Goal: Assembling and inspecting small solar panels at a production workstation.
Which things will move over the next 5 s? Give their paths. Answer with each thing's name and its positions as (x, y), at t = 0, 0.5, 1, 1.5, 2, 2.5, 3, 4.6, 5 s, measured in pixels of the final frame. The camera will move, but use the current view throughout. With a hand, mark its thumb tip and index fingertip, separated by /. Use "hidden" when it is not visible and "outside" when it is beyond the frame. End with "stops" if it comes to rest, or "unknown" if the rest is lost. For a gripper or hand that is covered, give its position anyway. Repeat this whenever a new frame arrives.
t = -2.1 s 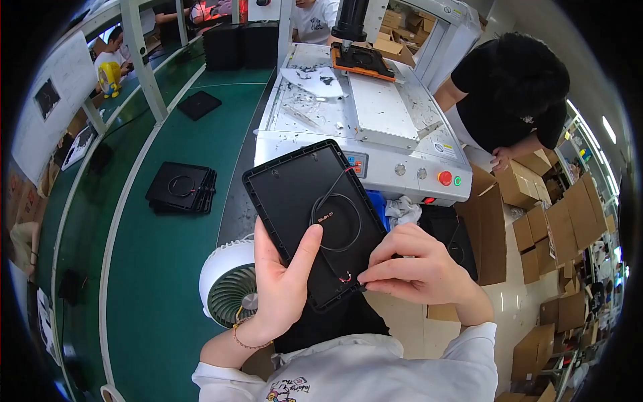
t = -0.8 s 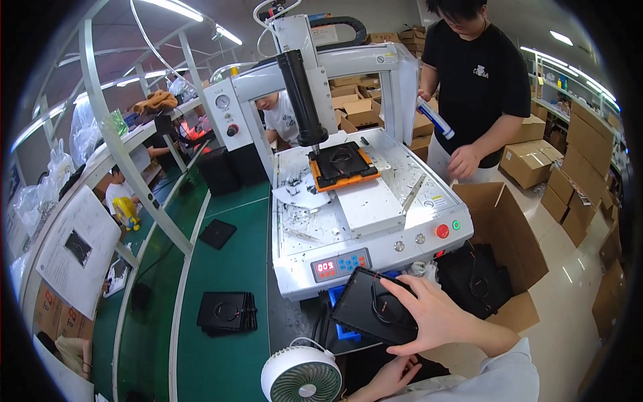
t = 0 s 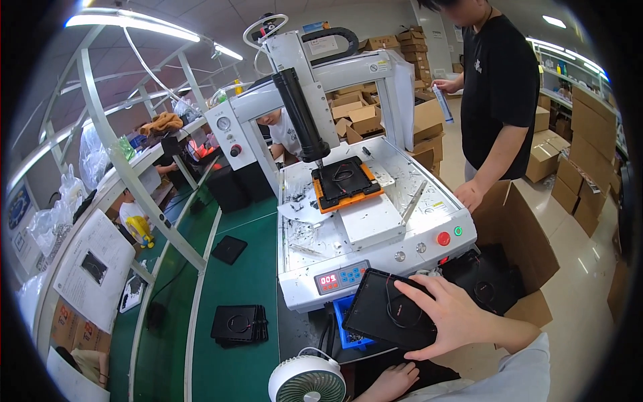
black solar panel with coiled cable: (394, 310) (441, 264) (469, 235) (439, 194) (361, 185) (349, 197) (352, 202) (344, 185) (344, 185)
black solar panel with coiled cable: (344, 180) (344, 180) (349, 202) (357, 200) (300, 183) (292, 212) (299, 231) (412, 324) (408, 342)
left hand: (416, 380)/(413, 373) (339, 334)/(355, 314) (331, 200)/(315, 195) (374, 188)/(321, 183) (323, 164)/(270, 170) (314, 199)/(266, 200) (322, 221)/(274, 217) (331, 293)/(363, 289) (343, 340)/(420, 313)
right hand: (409, 354)/(401, 284) (443, 316)/(442, 237) (466, 282)/(472, 215) (428, 225)/(451, 176) (343, 215)/(374, 168) (316, 212)/(353, 176) (348, 225)/(367, 186) (453, 267)/(429, 261) (431, 293)/(415, 271)

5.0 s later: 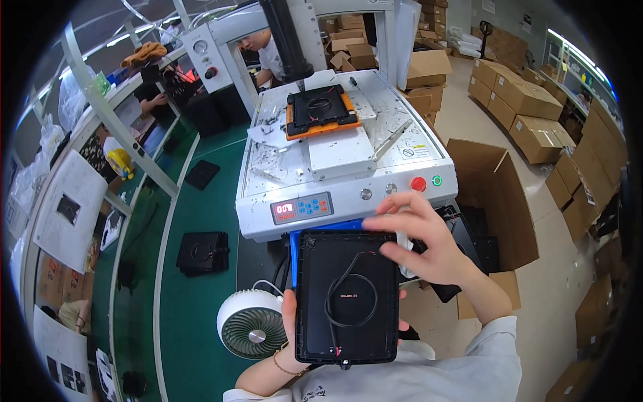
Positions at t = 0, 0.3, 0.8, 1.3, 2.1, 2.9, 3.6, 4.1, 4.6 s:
black solar panel with coiled cable: (348, 296) (302, 269) (280, 262) (280, 264) (299, 271) (306, 273) (267, 318) outside hidden
left hand: (278, 280)/(376, 263) (261, 271)/(327, 239) (238, 282)/(289, 221) (259, 300)/(297, 225) (266, 305)/(319, 234) (284, 299)/(320, 236) (228, 349)/(259, 280) outside outside
right hand: (388, 243)/(372, 213) (396, 279)/(392, 273) (362, 328)/(381, 285) (356, 316)/(357, 302) (356, 310)/(362, 315) (354, 308)/(355, 312) (396, 313)/(363, 308) (416, 286)/(387, 299) (396, 302)/(383, 303)

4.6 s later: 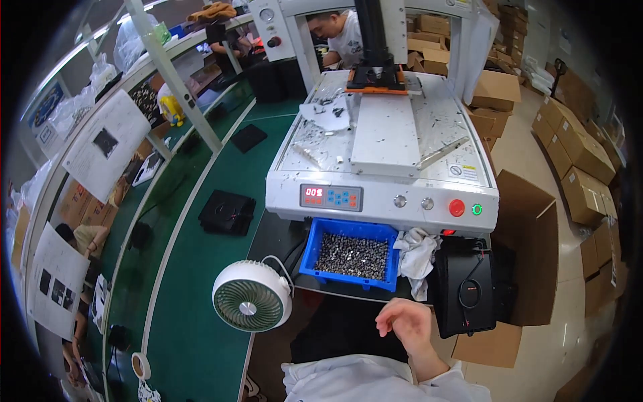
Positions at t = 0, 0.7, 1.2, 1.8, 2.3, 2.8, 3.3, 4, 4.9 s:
black solar panel with coiled cable: (466, 289) (466, 278) (389, 282) (354, 271) (346, 272) (311, 255) (312, 256) (313, 258) (335, 267)
left hand: (155, 372)/(168, 365) (347, 329)/(333, 325) (383, 308)/(379, 267) (347, 283)/(334, 251) (337, 288)/(322, 254) (306, 271)/(296, 239) (310, 269)/(299, 241) (315, 270)/(303, 239) (333, 276)/(322, 244)
right hand: (393, 321)/(381, 318) (444, 300)/(484, 261) (363, 334)/(410, 272) (374, 269)/(366, 260) (367, 270)/(351, 256) (386, 233)/(383, 228) (363, 300)/(357, 292) (344, 329)/(337, 318) (348, 274)/(340, 232)

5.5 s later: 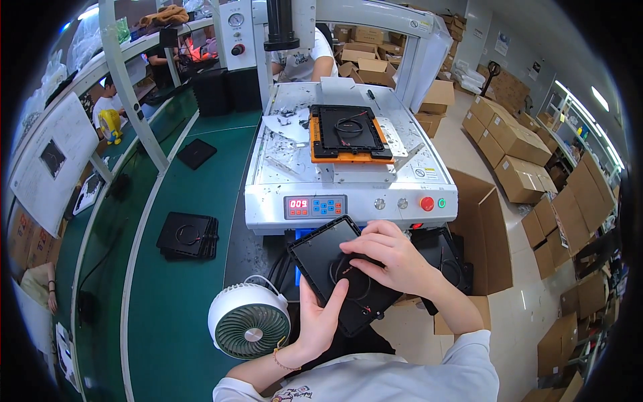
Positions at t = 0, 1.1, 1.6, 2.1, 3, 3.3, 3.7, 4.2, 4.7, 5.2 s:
black solar panel with coiled cable: (349, 130) (349, 130) (349, 128) (311, 106) (272, 150) (274, 170) (327, 206) (381, 273) (378, 302) (393, 291)
black solar panel with coiled cable: (347, 274) (432, 195) (448, 171) (378, 125) (357, 116) stops
left hand: (343, 282)/(322, 256) (328, 148)/(322, 128) (378, 133)/(320, 101) (343, 98)/(281, 85) (306, 148)/(248, 115) (299, 178)/(245, 127) (351, 225)/(297, 154) (388, 277)/(347, 208) (318, 273)/(396, 277) (320, 276)/(376, 267)
right hand: (356, 266)/(346, 245) (416, 235)/(438, 165) (432, 195)/(455, 149) (356, 138)/(389, 112) (409, 137)/(406, 129) (442, 222)/(444, 203) (436, 224)/(439, 204) (422, 246)/(405, 222) (419, 261)/(410, 236) (411, 297)/(412, 288)

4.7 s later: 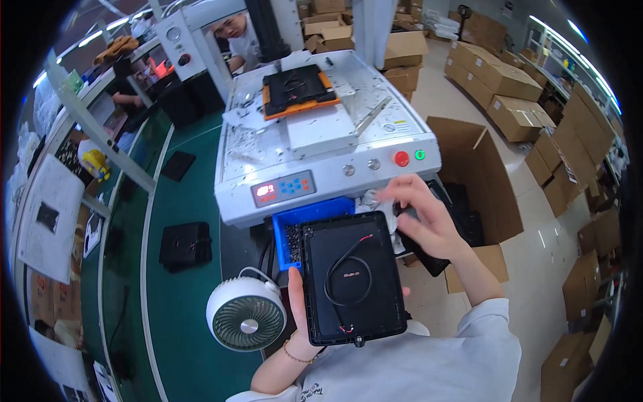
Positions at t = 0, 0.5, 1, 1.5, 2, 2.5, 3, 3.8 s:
black solar panel with coiled cable: (353, 278) (362, 266) (275, 244) (316, 242) (317, 244) (327, 249) (336, 252) (342, 255)
left hand: (285, 259)/(376, 247) (288, 261)/(351, 240) (227, 257)/(265, 200) (274, 262)/(325, 205) (290, 266)/(333, 209) (306, 268)/(349, 219) (314, 266)/(360, 225) (312, 257)/(366, 230)
right hand: (394, 226)/(378, 201) (389, 268)/(386, 258) (397, 327)/(393, 308) (393, 296)/(408, 280) (370, 295)/(372, 286) (372, 300)/(372, 291) (376, 301)/(374, 295) (377, 306)/(375, 298)

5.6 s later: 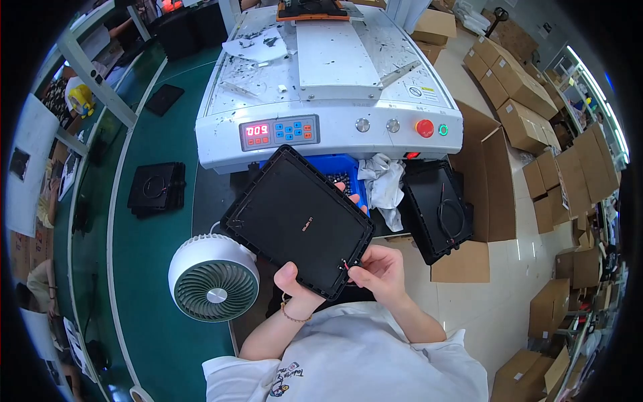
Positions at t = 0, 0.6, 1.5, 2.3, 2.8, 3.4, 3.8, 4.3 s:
black solar panel with coiled cable: (298, 222) (292, 246) outside hidden hidden hidden hidden hidden
black solar panel with coiled cable: (439, 212) (439, 212) (439, 212) (443, 208) (372, 214) (364, 219) (373, 243) (393, 239)
black solar panel with coiled cable: hidden hidden hidden hidden (443, 199) (427, 201) (442, 202) (447, 194)
left hand: (286, 260)/(323, 182) (269, 296)/(303, 199) outside (316, 255)/(303, 209) (374, 238)/(324, 188) (344, 235)/(324, 190) (357, 255)/(343, 210) (374, 251)/(375, 219)
right hand: (349, 271)/(352, 269) (343, 292)/(338, 281) (346, 303)/(340, 293) (427, 241)/(464, 193) (386, 266)/(407, 205) (418, 248)/(431, 216) (445, 243)/(456, 219) (430, 217)/(435, 209)

